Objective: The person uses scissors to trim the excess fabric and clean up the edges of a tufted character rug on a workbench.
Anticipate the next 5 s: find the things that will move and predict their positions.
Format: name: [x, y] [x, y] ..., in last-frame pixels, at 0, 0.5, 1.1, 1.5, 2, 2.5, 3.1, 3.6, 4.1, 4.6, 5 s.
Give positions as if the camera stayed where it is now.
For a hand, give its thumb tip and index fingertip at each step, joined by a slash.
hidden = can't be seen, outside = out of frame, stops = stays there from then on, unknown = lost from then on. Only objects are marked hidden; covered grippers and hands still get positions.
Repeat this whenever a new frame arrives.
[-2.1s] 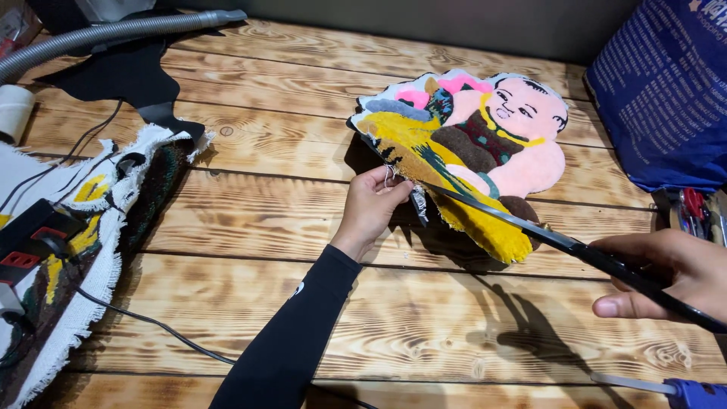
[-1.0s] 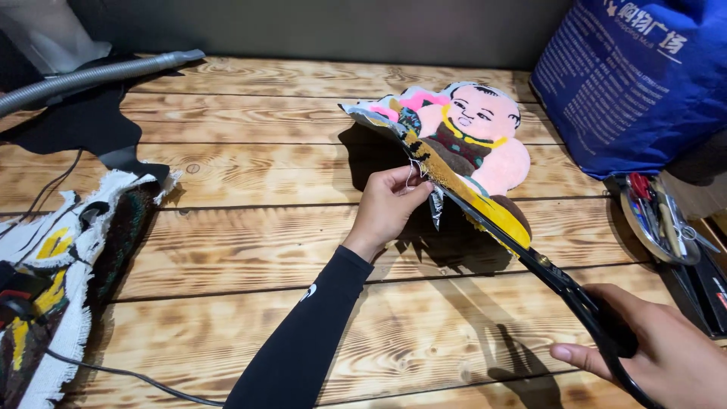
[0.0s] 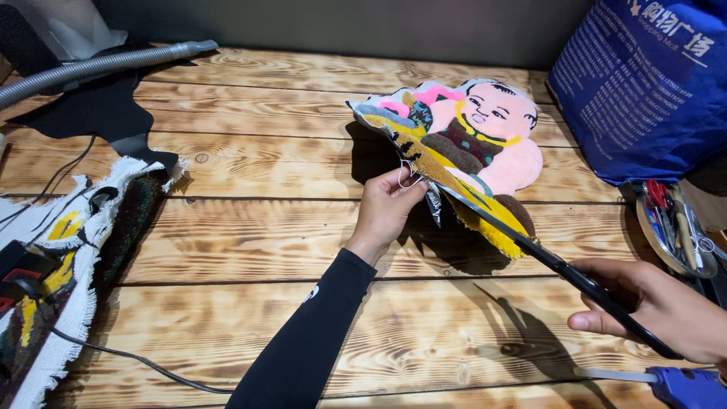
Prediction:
tufted character rug: [461, 157] [458, 157] [454, 158] [453, 158] [453, 159] [445, 156] [443, 174] stops
large black scissors: [548, 258] [550, 253] [551, 253] [544, 244] [537, 236] [536, 237] [487, 253] [473, 265] [450, 267] [433, 270] [443, 262]
small white frayed fabric scrap: [433, 201] [429, 203] [419, 207] [418, 209] [416, 212] [381, 229] [314, 211] [234, 210] [107, 186] [66, 201] hidden
left hand: [426, 184]/[429, 173] [420, 187]/[423, 180] [413, 193]/[418, 179] [414, 195]/[417, 181] [411, 198]/[415, 182] [378, 220]/[379, 198] [304, 202]/[308, 199] [219, 202]/[223, 194] [78, 180]/[75, 170] [41, 198]/[30, 193] [97, 169]/[77, 154]
right hand: [568, 323]/[572, 292] [559, 307]/[565, 269] [575, 312]/[566, 266] [559, 305]/[563, 258] [561, 294]/[559, 249] [566, 295]/[553, 250] [501, 301]/[501, 261] [479, 309]/[485, 271] [458, 309]/[461, 279] [439, 306]/[444, 289] [448, 295]/[451, 279]

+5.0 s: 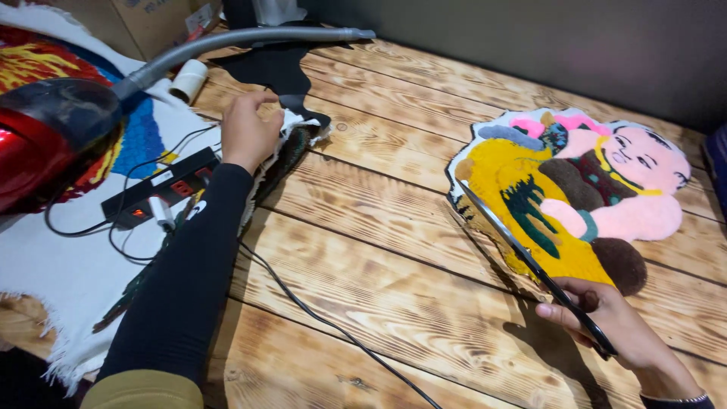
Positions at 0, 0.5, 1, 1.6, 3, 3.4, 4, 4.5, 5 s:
large black scissors: [538, 275] [569, 270] [585, 250] [586, 268] [562, 259] [543, 250] [555, 225] [568, 235] [622, 244]
left hand: [282, 116]/[274, 103] [443, 191]/[432, 195] [448, 187]/[442, 178] [457, 225]/[450, 217] [303, 130]/[298, 126] [314, 127]/[307, 124] [449, 198]/[436, 201] [452, 189]/[443, 190] [452, 193]/[436, 187]
right hand: [536, 307]/[542, 296] [552, 302]/[557, 292] [563, 288]/[578, 276] [566, 293]/[573, 287] [545, 290]/[548, 280] [529, 282]/[534, 273] [531, 272]/[560, 251] [548, 281]/[591, 258] [586, 288]/[637, 280]

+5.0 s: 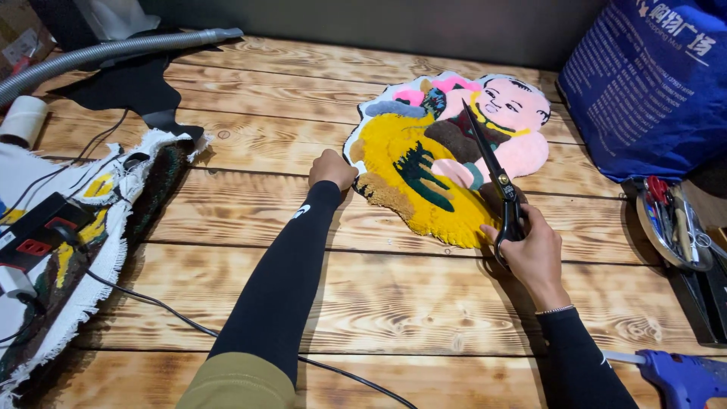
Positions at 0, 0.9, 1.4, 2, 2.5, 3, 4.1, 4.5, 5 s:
tufted character rug: [448, 152] [391, 158] [395, 155] [392, 152] [400, 148] [401, 147] [397, 147] stops
large black scissors: [503, 183] [491, 179] [482, 294] [473, 298] [470, 282] [475, 269] [482, 261] [480, 260] [472, 257]
left hand: [355, 170]/[339, 168] [334, 210]/[340, 212] [362, 211]/[358, 193] [370, 207]/[361, 178] [380, 190]/[373, 165] [391, 186]/[379, 162] [386, 190]/[375, 165] [387, 194]/[376, 166] [385, 198]/[374, 168]
right hand: [484, 229]/[520, 211] [477, 226]/[497, 199] [539, 359]/[512, 334] [508, 358]/[487, 321] [494, 347]/[480, 305] [502, 337]/[490, 292] [506, 318]/[489, 278] [511, 324]/[493, 275] [500, 316]/[484, 272]

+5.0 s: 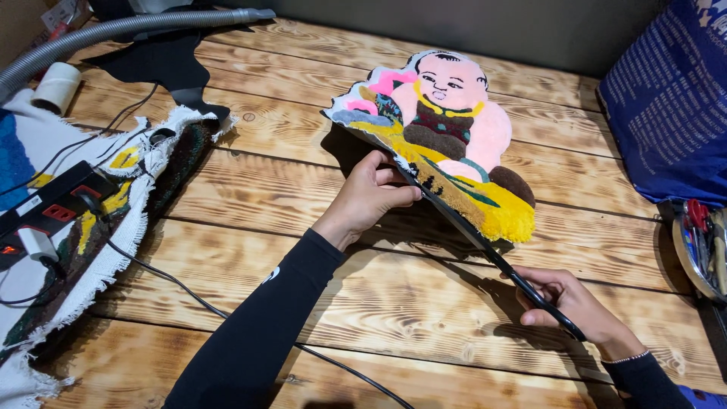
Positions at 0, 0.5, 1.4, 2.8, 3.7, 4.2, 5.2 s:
large black scissors: [498, 260] [490, 257] [478, 277] [487, 282] [494, 289] [496, 289] [500, 283]
left hand: [418, 193]/[409, 162] [414, 193]/[407, 165] [398, 179]/[400, 173] [411, 191]/[413, 178] [419, 196]/[421, 180] stops
right hand: [521, 322]/[508, 276] [515, 319]/[500, 278] [509, 337]/[483, 297] [516, 345]/[498, 314] [514, 362]/[512, 314] [520, 357]/[507, 313] [521, 354]/[510, 311]

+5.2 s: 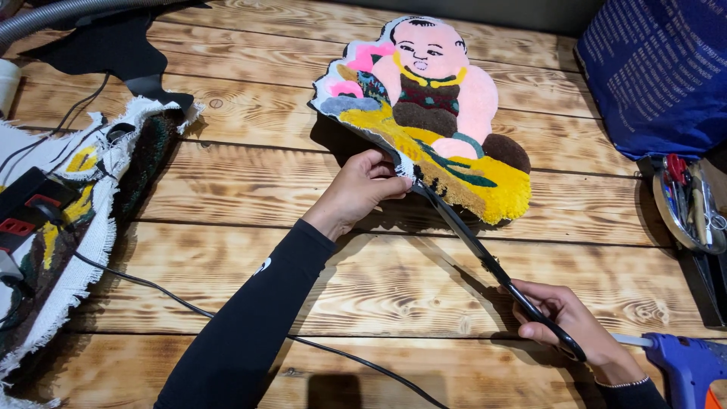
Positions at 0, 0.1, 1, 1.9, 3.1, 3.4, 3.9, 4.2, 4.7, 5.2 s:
large black scissors: [491, 265] [489, 265] [487, 268] [494, 269] [497, 271] [498, 271] [493, 270] [497, 270] [497, 272] [500, 281]
left hand: [408, 181]/[409, 165] [408, 181]/[409, 164] [409, 186]/[411, 167] [408, 186]/[410, 168] [408, 186]/[411, 167] [408, 186]/[411, 168] [408, 188]/[410, 169] [411, 185]/[414, 169] [418, 191]/[421, 172] [420, 194]/[423, 173]
right hand: [516, 333]/[502, 291] [517, 333]/[501, 293] [505, 328]/[494, 292] [529, 334]/[510, 296] [524, 327]/[504, 293] [536, 333]/[512, 300] [521, 330]/[502, 295] [529, 333]/[511, 301] [522, 332]/[506, 298] [531, 342]/[510, 311]

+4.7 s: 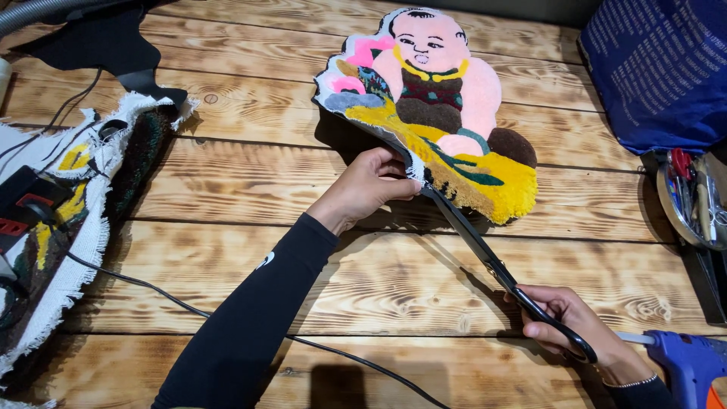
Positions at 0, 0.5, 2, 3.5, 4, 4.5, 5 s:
tufted character rug: [427, 117] [428, 118] [429, 120] [431, 122] [436, 123] [442, 121] [447, 121]
large black scissors: [498, 269] [500, 278] [519, 289] [495, 284] [500, 293] [501, 296] [502, 299]
left hand: [418, 187]/[421, 168] [419, 191]/[423, 168] [429, 173]/[427, 166] [431, 195]/[425, 177] [436, 198]/[434, 175] [447, 201]/[440, 180] [455, 198]/[453, 187]
right hand: [523, 330]/[506, 295] [531, 340]/[510, 309] [551, 357]/[530, 324] [516, 349]/[503, 314] [519, 366]/[511, 331] [518, 362]/[504, 335] [509, 367]/[508, 336]

